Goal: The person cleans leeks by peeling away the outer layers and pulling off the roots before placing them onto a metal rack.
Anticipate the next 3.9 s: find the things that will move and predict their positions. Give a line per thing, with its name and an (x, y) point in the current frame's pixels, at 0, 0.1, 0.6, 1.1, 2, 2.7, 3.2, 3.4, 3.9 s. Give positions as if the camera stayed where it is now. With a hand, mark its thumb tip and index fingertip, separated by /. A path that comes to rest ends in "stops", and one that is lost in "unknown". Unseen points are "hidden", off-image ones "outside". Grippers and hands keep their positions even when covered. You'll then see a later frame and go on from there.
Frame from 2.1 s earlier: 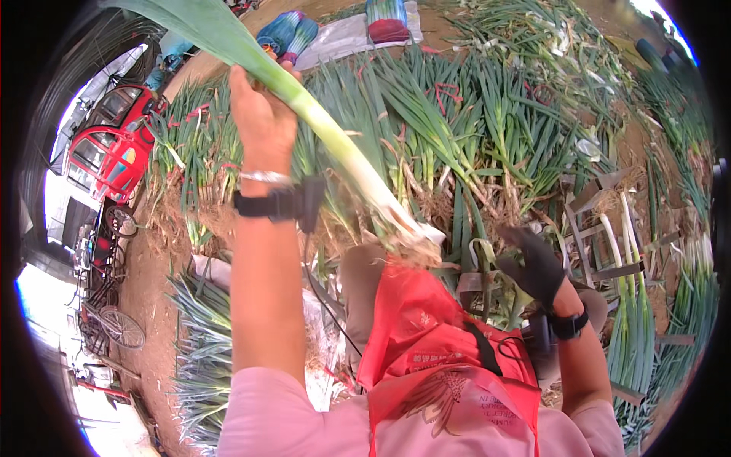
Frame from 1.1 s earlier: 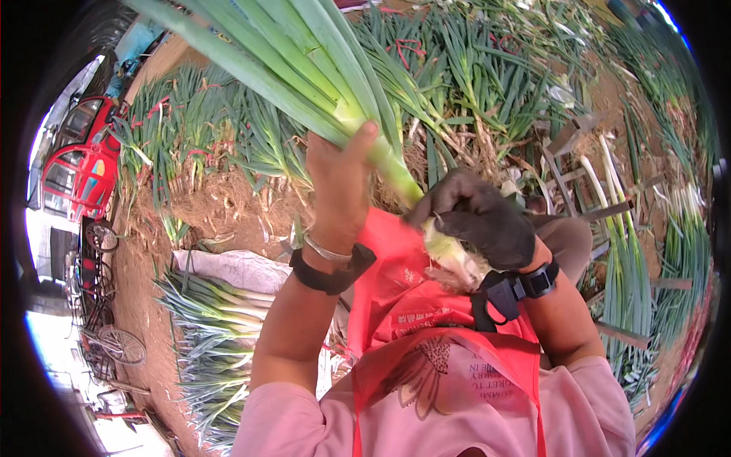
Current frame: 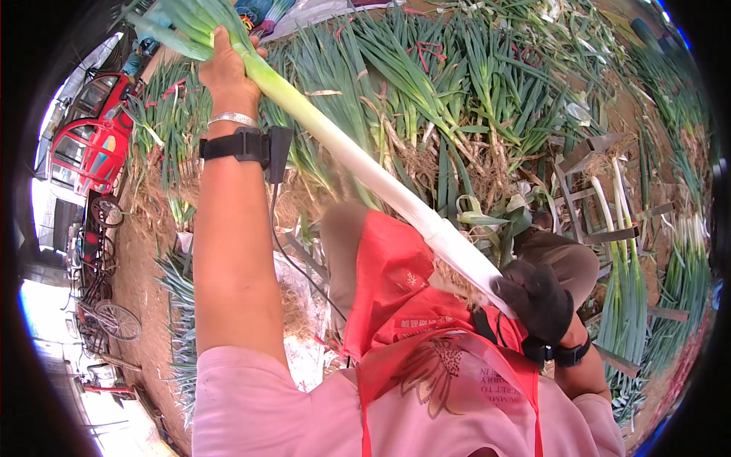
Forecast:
large leek with long white stalk: (314, 123) (304, 121) (269, 93) (238, 140) (240, 205) (229, 163) (189, 193) (173, 264) (205, 331)
left hand: (221, 28)/(231, 32) (215, 31)/(225, 35) (180, 20)/(189, 25) (127, 89)/(141, 82) (123, 187)/(133, 151) (131, 115)/(138, 130) (126, 164)/(133, 163) (114, 225)/(120, 222) (167, 308)/(168, 306)
right hand: (498, 287)/(506, 291) (514, 308)/(521, 309) (453, 208)/(459, 185) (467, 182)/(468, 187) (486, 203)/(487, 184) (479, 268)/(481, 264) (554, 242)/(550, 216) (567, 201)/(559, 173) (512, 194)/(500, 175)

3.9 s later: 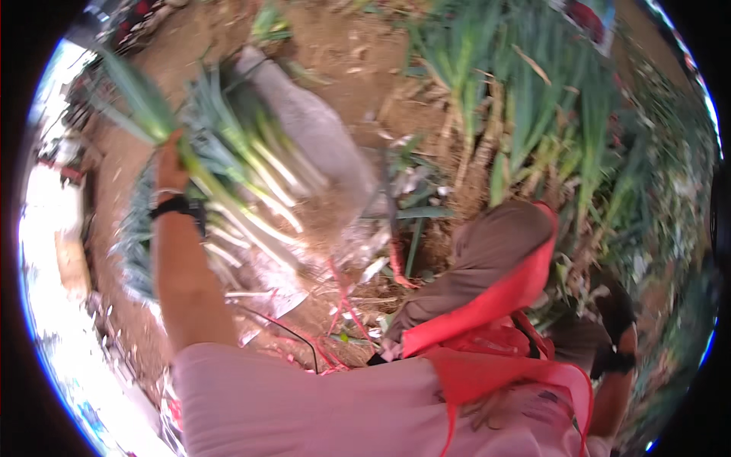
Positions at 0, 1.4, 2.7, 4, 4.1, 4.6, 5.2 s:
pair of slender leeks with muddy roots: hidden hidden (593, 234) (568, 203) (579, 222) (630, 279) (613, 213)
thick leek with broad leaves: hidden hidden hidden hidden (615, 187) (526, 180) (558, 206)
left hand: (180, 134)/(181, 131) (569, 88)/(575, 91) (604, 191)/(592, 193) (613, 202)/(611, 191) (584, 197)/(580, 187) (522, 220)/(517, 219) (540, 263)/(537, 254)
right hand: (603, 297)/(606, 277) (477, 220)/(479, 222) (606, 296)/(599, 284) (568, 236)/(569, 228) (580, 239)/(577, 235) (641, 279)/(640, 266) (554, 215)/(558, 209)

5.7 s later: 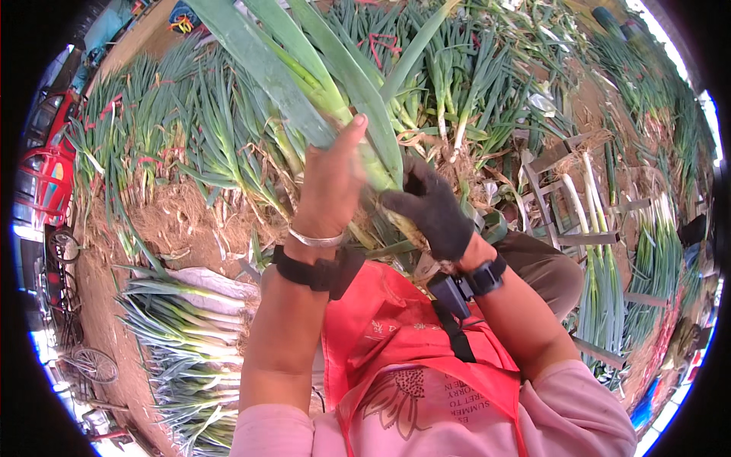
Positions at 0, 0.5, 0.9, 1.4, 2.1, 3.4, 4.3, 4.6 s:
thick leek with broad leaves: (368, 160) (331, 185) (354, 172) (443, 227) (416, 195) (335, 183) (380, 197) (391, 211)
left hand: (372, 155)/(372, 113) (320, 121)/(328, 123) (341, 109)/(340, 97) (347, 125)/(377, 114) (449, 143)/(451, 115) (321, 138)/(320, 132) (383, 165)/(392, 147) (400, 168)/(409, 131)
right hand: (384, 205)/(387, 184) (448, 304)/(441, 281) (432, 273)/(444, 227) (468, 326)/(432, 331) (466, 314)/(426, 295) (487, 295)/(492, 274) (402, 266)/(425, 248) (403, 268)/(426, 245)

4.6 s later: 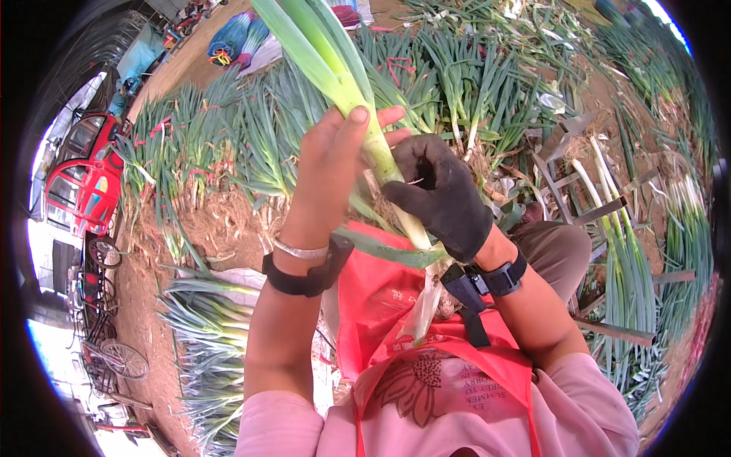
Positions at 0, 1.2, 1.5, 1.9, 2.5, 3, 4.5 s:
thick leek with broad leaves: (380, 158) (390, 163) (392, 167) (388, 174) (370, 168) (393, 171) (334, 151)
left hand: (362, 107)/(378, 100) (377, 115)/(370, 110) (390, 121)/(385, 113) (395, 133)/(379, 124) (363, 126)/(348, 119) (392, 140)/(393, 119) (305, 76)/(303, 77)
right hand: (388, 192)/(402, 173) (403, 196)/(404, 179) (401, 196)/(411, 174) (388, 189)/(413, 175) (425, 226)/(430, 185) (406, 186)/(404, 168) (377, 197)/(372, 184)

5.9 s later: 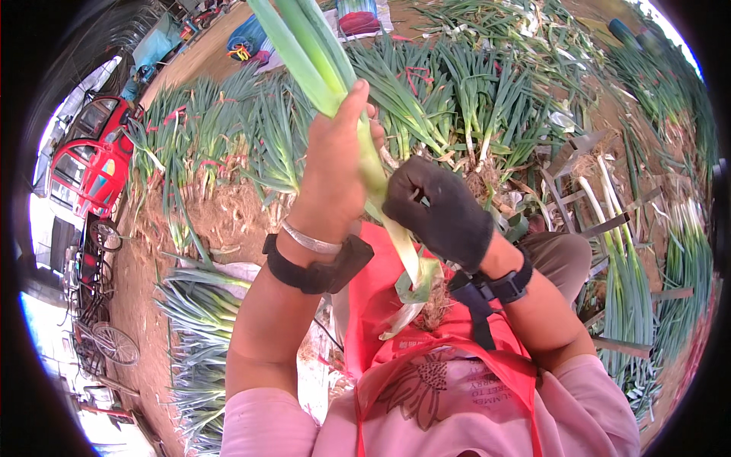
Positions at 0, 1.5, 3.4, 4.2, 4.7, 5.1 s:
thick leek with broad leaves: (370, 162) (305, 161) (372, 165) (258, 141) (326, 133) (332, 129)
left hand: (359, 92)/(360, 87) (263, 82)/(302, 88) (357, 100)/(357, 102) (203, 72)/(210, 72) (279, 51)/(285, 50) (285, 50)/(285, 51)
right hand: (387, 208)/(399, 200) (464, 293)/(467, 283) (408, 205)/(419, 196) (517, 275)/(511, 260) (385, 190)/(384, 160) (378, 200)/(381, 177)

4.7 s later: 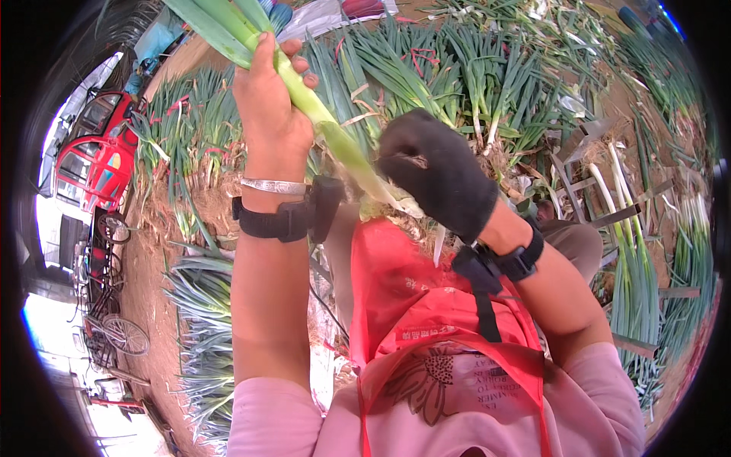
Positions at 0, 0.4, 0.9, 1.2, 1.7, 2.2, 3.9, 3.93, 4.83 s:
thick leek with broad leaves: (320, 118) (326, 114) (245, 118) (267, 116) (278, 136) (230, 131) (214, 111) (214, 112) (466, 148)
left hand: (265, 38)/(273, 35) (272, 35)/(274, 37) (167, 58)/(180, 62) (166, 20)/outside (246, 50)/(252, 58) (158, 65)/(188, 47) (127, 49)/(136, 52) (127, 48)/(138, 47) (350, 211)/(347, 200)
right hand: (380, 175)/(379, 143) (374, 186)/(376, 162) (524, 253)/(520, 223) (398, 233)/(374, 144) (386, 227)/(390, 217) (461, 234)/(452, 163) (464, 169)/(464, 142) (467, 176)/(466, 148) (550, 48)/(534, 49)

